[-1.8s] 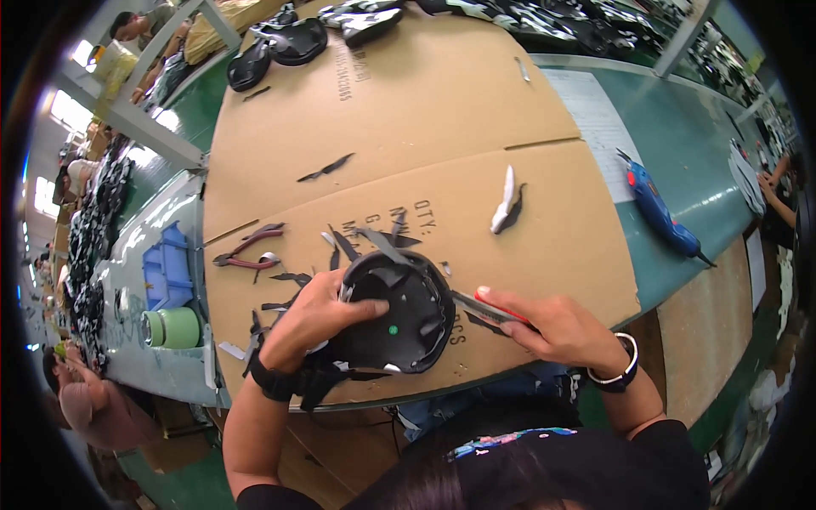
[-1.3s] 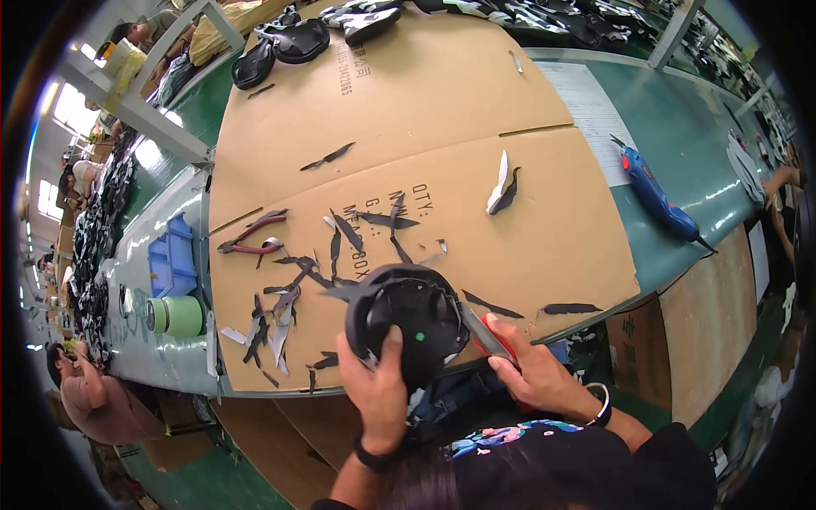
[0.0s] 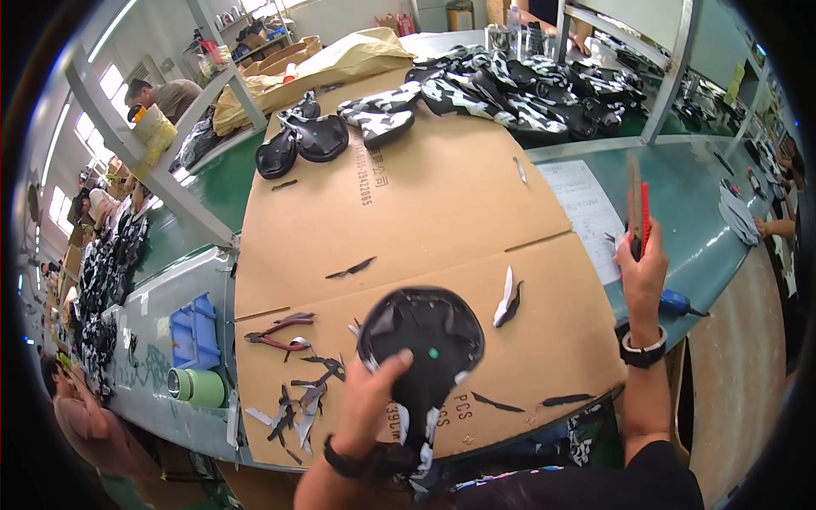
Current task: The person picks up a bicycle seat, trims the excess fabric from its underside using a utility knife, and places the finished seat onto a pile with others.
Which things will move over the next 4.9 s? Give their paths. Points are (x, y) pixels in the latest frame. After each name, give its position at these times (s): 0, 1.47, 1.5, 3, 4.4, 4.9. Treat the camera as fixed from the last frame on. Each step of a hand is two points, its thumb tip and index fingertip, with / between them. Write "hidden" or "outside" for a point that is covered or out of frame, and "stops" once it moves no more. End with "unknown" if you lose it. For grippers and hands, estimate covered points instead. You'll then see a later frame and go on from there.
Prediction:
red utility knife: (637, 214) (502, 88) (500, 80) (502, 403) (510, 394) (523, 429)
camouflage bicycle seat: (421, 357) (163, 237) stops
camouflage bicycle seat: (465, 102) (442, 107) (445, 107) (421, 411) (442, 426) (431, 418)
left hand: (400, 347)/(394, 324) (355, 237)/(354, 238) (356, 236)/(356, 237) (466, 420)/(443, 376) (468, 396)/(468, 390) (436, 383)/(421, 370)
right hand: (611, 245)/(617, 222) (492, 89)/(494, 91) (491, 87)/(494, 87) (525, 424)/(499, 400) (531, 410)/(511, 386) (530, 447)/(523, 412)

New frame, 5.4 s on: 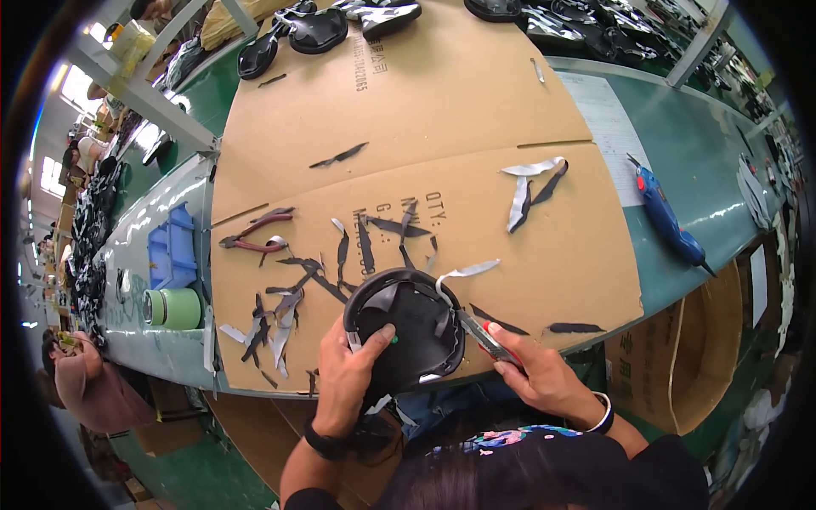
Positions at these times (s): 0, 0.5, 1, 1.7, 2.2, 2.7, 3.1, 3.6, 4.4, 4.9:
red utility knife: (491, 342) (536, 333) (654, 202) (575, 56) (545, 66) (533, 315) (523, 303) (528, 353) (527, 295) (522, 354)
camouflage bicycle seat: (400, 334) (423, 352) (351, 334) (234, 76) (245, 89) stops
camouflage bicycle seat: hidden hidden (599, 33) (555, 29) (553, 45) (415, 317) (421, 321) (419, 330) (434, 342) (433, 337)
left hand: (394, 330)/(388, 311) (425, 381)/(395, 379) (339, 345)/(327, 329) (301, 109)/(303, 112) (379, 136)/(393, 154) (391, 286)/(347, 260) (471, 340)/(444, 276) (470, 340)/(443, 291) (465, 309)/(461, 303) (410, 276)/(406, 282)
right hand: (499, 366)/(491, 320) (516, 369)/(532, 311) (618, 237)/(624, 211) (565, 50)/(569, 47) (540, 95)/(534, 80) (523, 356)/(515, 316) (542, 322)/(504, 300) (524, 375)/(527, 328) (522, 319)/(522, 270) (526, 381)/(528, 331)

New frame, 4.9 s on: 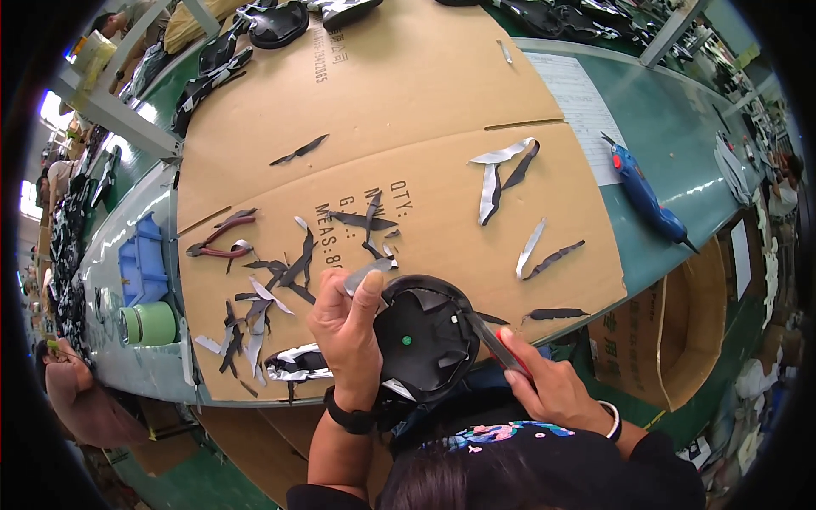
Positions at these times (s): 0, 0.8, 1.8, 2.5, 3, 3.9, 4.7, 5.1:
red utility knife: (502, 349) (472, 353) (579, 181) (563, 30) (479, 17) (520, 75) (542, 153) outside
camouflage bicycle seat: (405, 342) (381, 351) (349, 244) (202, 67) (202, 67) (202, 67) (202, 67) hidden
camouflage bicycle seat: hidden hidden (531, 17) (531, 17) (452, 11) (487, 40) stops
camouflage bicycle seat: (347, 10) (347, 10) (347, 10) (347, 10) (342, 1) (303, 58) (288, 29) (160, 101)
camouflage bicycle seat: (277, 24) (277, 24) (277, 24) (277, 24) (277, 24) (277, 24) (277, 24) (175, 40)
left hand: (376, 279)/(373, 286) (370, 355)/(353, 334) (310, 231)/(328, 227) (209, 109)/(217, 109) (361, 30)/(355, 6) (251, 109)/(270, 102) (285, 42)/(292, 52) (167, 99)/(167, 121)
right hand: (510, 376)/(507, 325) (483, 381)/(472, 330) (584, 217)/(575, 178) (553, 25)/(555, 20) (468, 17)/(472, 12) (507, 86)/(500, 74) (529, 157)/(527, 156) (429, 2)/outside

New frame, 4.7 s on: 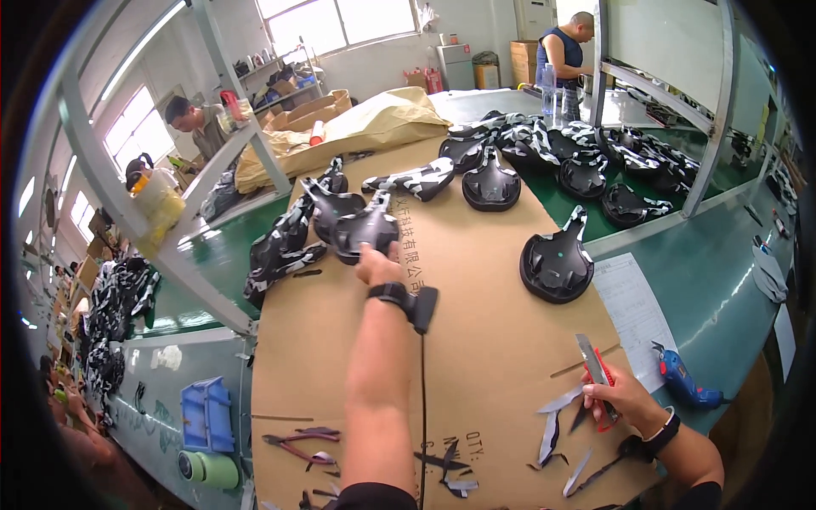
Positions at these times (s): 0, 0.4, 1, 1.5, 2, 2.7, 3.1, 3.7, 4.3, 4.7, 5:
red utility knife: (598, 380) (514, 214) (407, 200) (558, 502) (585, 484) (560, 500) outside (561, 463) (548, 504) outside (555, 509)
camouflage bicycle seat: (365, 232) (234, 259) (238, 279) (238, 279) hidden hidden hidden hidden hidden hidden hidden
camouflage bicycle seat: (416, 181) (416, 181) (392, 193) (487, 404) (481, 446) outside outside outside outside outside outside
camouflage bicycle seat: (331, 210) (249, 199) (248, 239) (248, 239) hidden hidden hidden hidden hidden hidden hidden
left hand: (361, 240)/(366, 247) (242, 259)/(240, 278) (288, 242)/(298, 255) (460, 460)/(433, 405) (484, 482)/(476, 465) outside/(500, 484) outside/(500, 486) outside/(470, 499) outside/(515, 509) outside (480, 502)/(482, 498)
right hand: (587, 388)/(585, 381) (504, 235)/(501, 222) (409, 215)/(407, 209) (567, 497)/(556, 486) (582, 500)/(587, 473) (570, 508)/(543, 501) outside (545, 492)/(551, 464) outside/(547, 499) outside outside/(565, 496)

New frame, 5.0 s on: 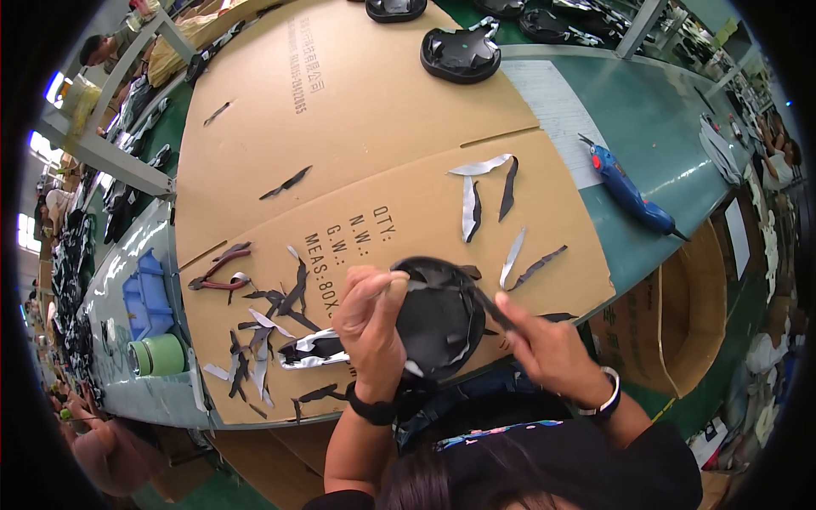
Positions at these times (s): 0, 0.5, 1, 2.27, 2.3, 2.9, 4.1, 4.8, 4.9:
red utility knife: (497, 314) (501, 309) (497, 352) (563, 205) (556, 207) (455, 282) (478, 49) (501, 110) (506, 121)
camouflage bicycle seat: (460, 54) (460, 54) (460, 54) (460, 54) (460, 54) (460, 54) (447, 40) (449, 134) (447, 151)
camouflage bicycle seat: (414, 325) (407, 303) (414, 348) (399, 295) (399, 295) (377, 294) (118, 135) stops
left hand: (396, 287)/(398, 282) (382, 270)/(370, 254) (413, 351)/(395, 327) (371, 343)/(383, 337) (368, 349)/(379, 345) (320, 248)/(341, 271) (418, 386)/(426, 380) (370, 424)/(381, 418) (374, 423)/(383, 417)
right hand: (511, 345)/(505, 294) (517, 333)/(505, 287) (507, 378)/(499, 331) (565, 225)/(568, 184) (560, 232)/(562, 190) (462, 295)/(446, 262) (464, 48)/(477, 43) (489, 129)/(487, 114) (491, 144)/(491, 129)

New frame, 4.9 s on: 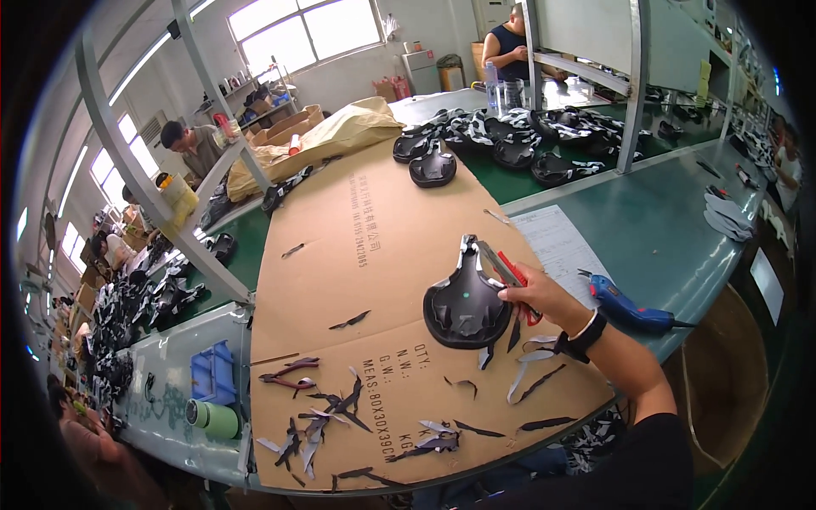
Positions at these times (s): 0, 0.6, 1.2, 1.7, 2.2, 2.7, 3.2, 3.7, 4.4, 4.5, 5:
red utility knife: (513, 274) (487, 388) (526, 419) (522, 441) (482, 418) (489, 395) (514, 420) (517, 437) (490, 398) (497, 404) (485, 407)
camouflage bicycle seat: (467, 303) (459, 420) (456, 432) (454, 444) (446, 464) (451, 446) (454, 449) (446, 438) (441, 443) stops
fabric strip: hidden hidden hidden hidden hidden hidden hidden hidden (416, 381) (421, 372) (459, 393)
left hand: (400, 509)/(409, 507) outside (489, 442)/(474, 398) (496, 447)/(472, 409) (491, 450)/(462, 429) (476, 419)/(469, 401) (476, 422)/(478, 410) (442, 403)/(439, 397) (411, 336)/(411, 342) (413, 323)/(412, 328) (466, 364)/(449, 387)
right hand: (501, 294)/(503, 282) (491, 411)/(479, 386) (550, 425)/(526, 407) (537, 463)/(525, 430) (498, 434)/(489, 399) (497, 417)/(495, 385) (537, 435)/(516, 408) (534, 453)/(522, 421) (507, 403)/(476, 389) (516, 411)/(486, 393) (503, 414)/(479, 395)

